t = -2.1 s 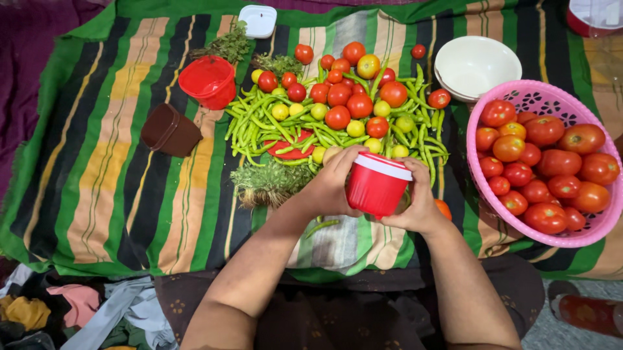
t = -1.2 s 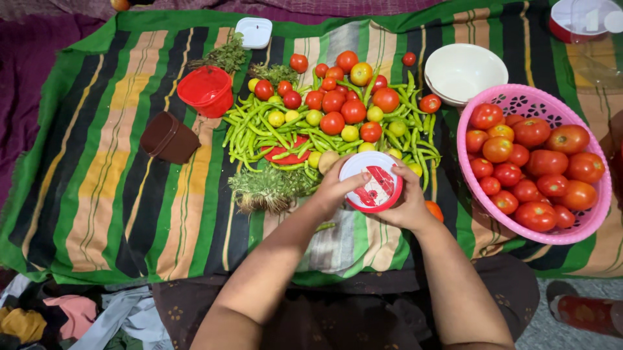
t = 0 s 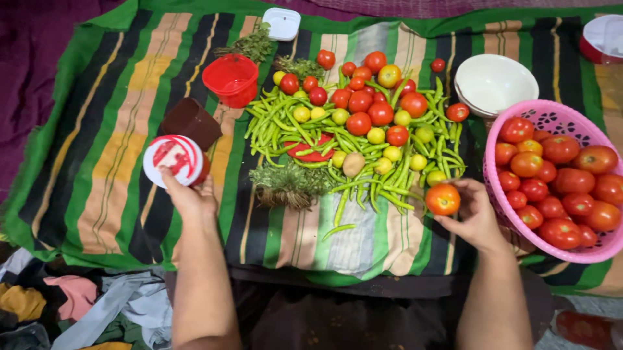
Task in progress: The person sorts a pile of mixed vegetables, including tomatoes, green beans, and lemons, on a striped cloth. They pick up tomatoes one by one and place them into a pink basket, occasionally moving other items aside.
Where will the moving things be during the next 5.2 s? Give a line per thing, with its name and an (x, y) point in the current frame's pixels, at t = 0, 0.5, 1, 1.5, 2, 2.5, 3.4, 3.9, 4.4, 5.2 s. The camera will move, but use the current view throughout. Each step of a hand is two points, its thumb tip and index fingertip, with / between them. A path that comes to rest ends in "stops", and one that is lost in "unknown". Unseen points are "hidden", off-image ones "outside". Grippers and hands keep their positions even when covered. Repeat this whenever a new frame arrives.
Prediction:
red container with white lid: (176, 162) (161, 142) (172, 145) stops
brown plastic container: (191, 122) (189, 101) stops
orange-red tomato: (443, 199) (435, 183) (449, 179) (464, 184) (527, 178) (584, 188) (594, 189) (572, 102) (549, 106) (554, 103)
left hand: (161, 171)/(172, 162) (176, 161)/(166, 157) (286, 151)/(249, 129) (450, 204)/(463, 163) (482, 203)/(489, 153) (472, 218)/(490, 189) (469, 215)/(489, 190) (469, 214)/(488, 191) (467, 215)/(487, 193) (441, 197)/(451, 181)
right hand: (438, 220)/(458, 185) (452, 193)/(432, 169) (454, 199)/(455, 163) (456, 202)/(471, 166) (502, 194)/(541, 169) (542, 197)/(599, 188) (560, 193)/(619, 186) (551, 119)/(587, 87) (537, 124)/(562, 93) (456, 195)/(466, 187)

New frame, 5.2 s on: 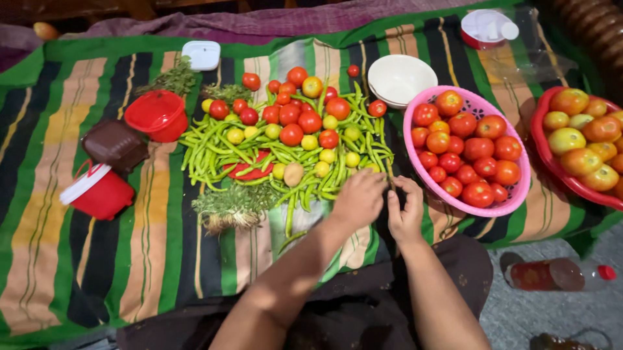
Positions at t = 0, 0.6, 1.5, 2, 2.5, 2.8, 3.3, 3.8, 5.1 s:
small red tomato: (328, 139) (327, 140) (395, 128) (457, 117) stops
round red tomato: (291, 135) (291, 135) (291, 135) (291, 135) (291, 135) (291, 135) (290, 136) (296, 128) (371, 179)
left hand: (379, 196)/(385, 180) (331, 146)/(321, 131) (392, 142)/(390, 108) (443, 135)/(458, 108) (442, 130)/(444, 98) (367, 138)/(354, 115) (283, 144)/(290, 125) (306, 141)/(295, 114) (355, 173)/(359, 168)
right hand: (391, 191)/(397, 183) (388, 184)/(395, 174) (372, 191)/(378, 176) (372, 192)/(375, 173) (371, 188)/(376, 166) (369, 185)/(373, 173) (370, 187)/(374, 175) (371, 186)/(375, 175) (361, 193)/(378, 166)

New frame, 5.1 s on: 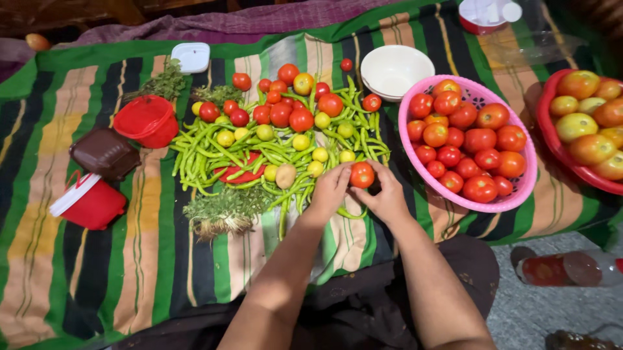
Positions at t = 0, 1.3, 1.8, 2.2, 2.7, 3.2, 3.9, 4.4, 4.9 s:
round red tomato: (361, 175) (473, 90) stops
round red tomato: (301, 120) (301, 120) (301, 120) (301, 120) (301, 124) (319, 137) (358, 173) (471, 121) (464, 119)
left hand: (346, 169)/(350, 164) (356, 192)/(359, 185) (357, 192)/(359, 185) (347, 167)/(347, 157) (303, 132)/(301, 110) (311, 135)/(312, 124) (338, 167)/(350, 160) (347, 171)/(357, 169) (350, 170)/(359, 168)
right hand: (354, 190)/(369, 161) (457, 117)/(469, 100) (378, 188)/(382, 178) (370, 180)/(373, 170) (372, 173)/(376, 163) (365, 173)/(370, 159) (350, 186)/(367, 158) (456, 137)/(490, 110) (451, 143)/(482, 121)

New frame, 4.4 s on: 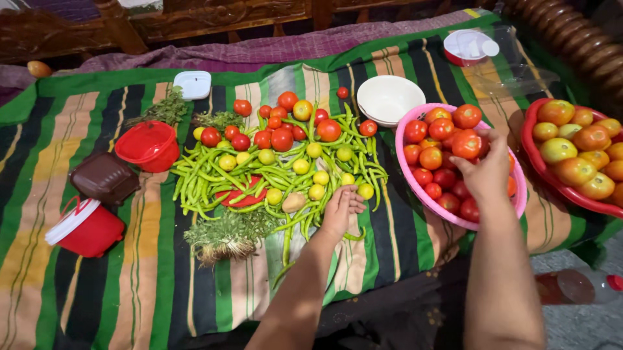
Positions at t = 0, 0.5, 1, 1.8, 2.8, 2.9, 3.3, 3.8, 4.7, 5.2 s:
large red tomato: (328, 130) (328, 130) (328, 130) (333, 130) (368, 198) (369, 196) (378, 194) (468, 166) (457, 182) (460, 182)
left hand: (346, 191)/(356, 189) (349, 191)/(358, 188) (359, 190)/(361, 199) (330, 138)/(338, 123) (353, 186)/(360, 190) (349, 185)/(359, 193) (356, 192)/(362, 199) stops
right hand: (453, 159)/(483, 134) (448, 165)/(477, 144) (381, 199)/(389, 185) (363, 203)/(363, 186) (366, 214)/(371, 186) (368, 212)/(377, 183) (373, 208)/(384, 180) (442, 176)/(485, 162) (457, 193)/(476, 173) (466, 187)/(473, 172)

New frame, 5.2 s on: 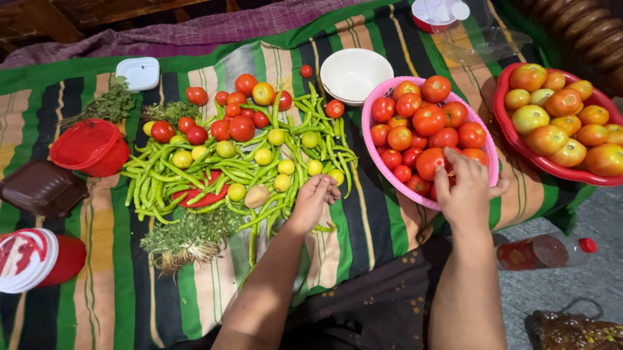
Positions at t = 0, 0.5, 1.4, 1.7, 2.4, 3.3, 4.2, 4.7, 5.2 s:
small red tomato: (334, 109) (334, 109) (335, 109) (338, 113) (353, 184) (467, 170) stops
left hand: (326, 179)/(335, 184) (329, 179)/(337, 183) (341, 122)/(326, 103) (346, 120)/(334, 109) (342, 175)/(351, 175) (350, 198)/(350, 195) (343, 198)/(342, 192) (286, 160)/(280, 152) (249, 145)/(237, 113)
right hand: (438, 169)/(445, 152) (357, 194)/(359, 176) (337, 208)/(342, 171) (336, 208)/(341, 171) (349, 198)/(362, 170) (463, 182)/(479, 166) (351, 200)/(351, 184) (335, 196)/(347, 169) (334, 196)/(346, 170)

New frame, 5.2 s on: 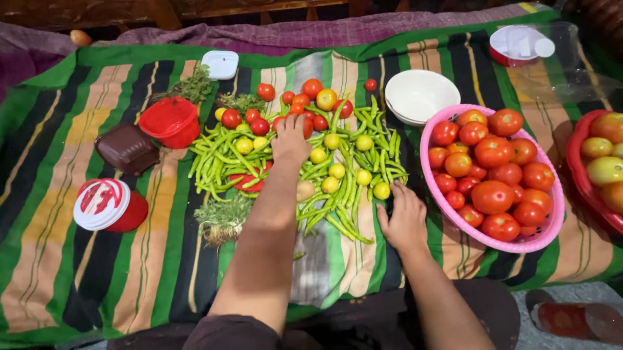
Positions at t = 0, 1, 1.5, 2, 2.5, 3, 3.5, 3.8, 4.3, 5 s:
deep red tomato: (302, 126) (371, 182) (384, 191) (380, 195) (452, 186) (588, 198) (532, 175) (534, 178) (539, 179) (533, 178)
left hand: (306, 146)/(302, 115) (380, 196)/(361, 167) (380, 199)/(373, 179) (371, 194)/(371, 183) (365, 193)/(372, 192) stops
right hand: (378, 207)/(394, 185) (379, 207)/(404, 182) (379, 208)/(399, 181) (375, 211)/(394, 184) (428, 201)/(477, 193) (570, 201)/outside (546, 191)/(547, 186) (533, 194)/(555, 179) (556, 187)/(569, 185) (526, 190)/(583, 180)

